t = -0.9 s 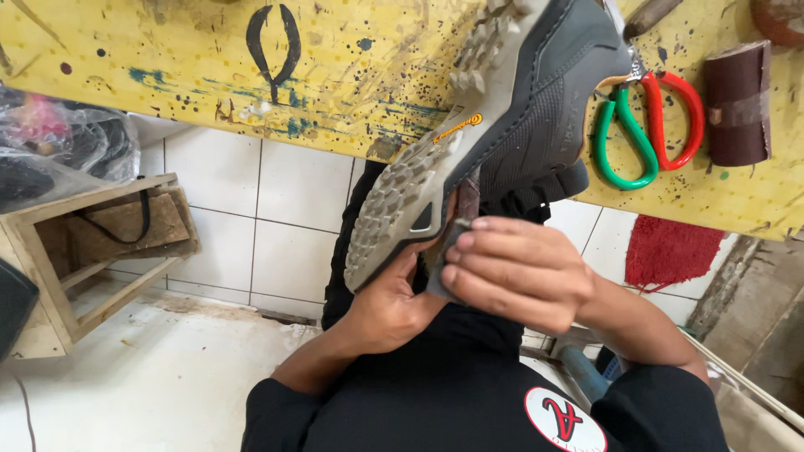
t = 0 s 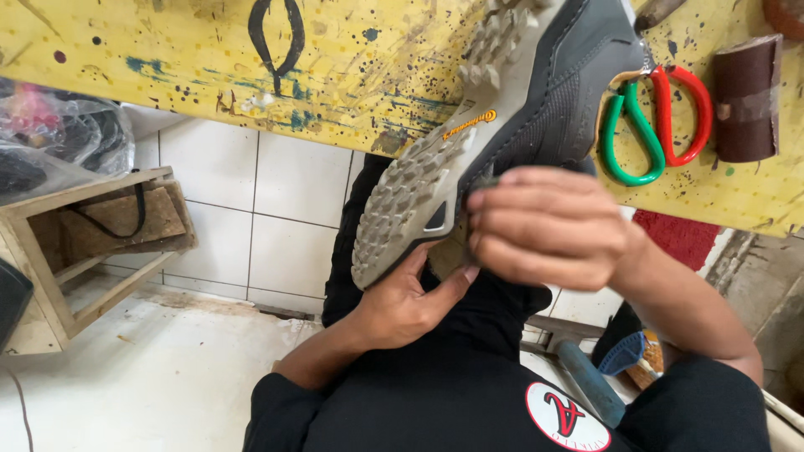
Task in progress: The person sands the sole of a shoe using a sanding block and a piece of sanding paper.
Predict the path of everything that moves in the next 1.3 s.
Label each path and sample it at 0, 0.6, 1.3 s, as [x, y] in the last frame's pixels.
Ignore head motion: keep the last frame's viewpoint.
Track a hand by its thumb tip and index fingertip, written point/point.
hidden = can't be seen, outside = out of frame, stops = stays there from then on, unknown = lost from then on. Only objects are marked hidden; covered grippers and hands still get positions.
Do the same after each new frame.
small folded piece of sandpaper: [477, 196] [465, 233] [443, 257]
left hand: [466, 270]/[464, 222] [480, 270]/[457, 198] [480, 269]/[458, 193]
right hand: [469, 253]/[479, 256] [466, 281]/[473, 286] [450, 293]/[459, 306]

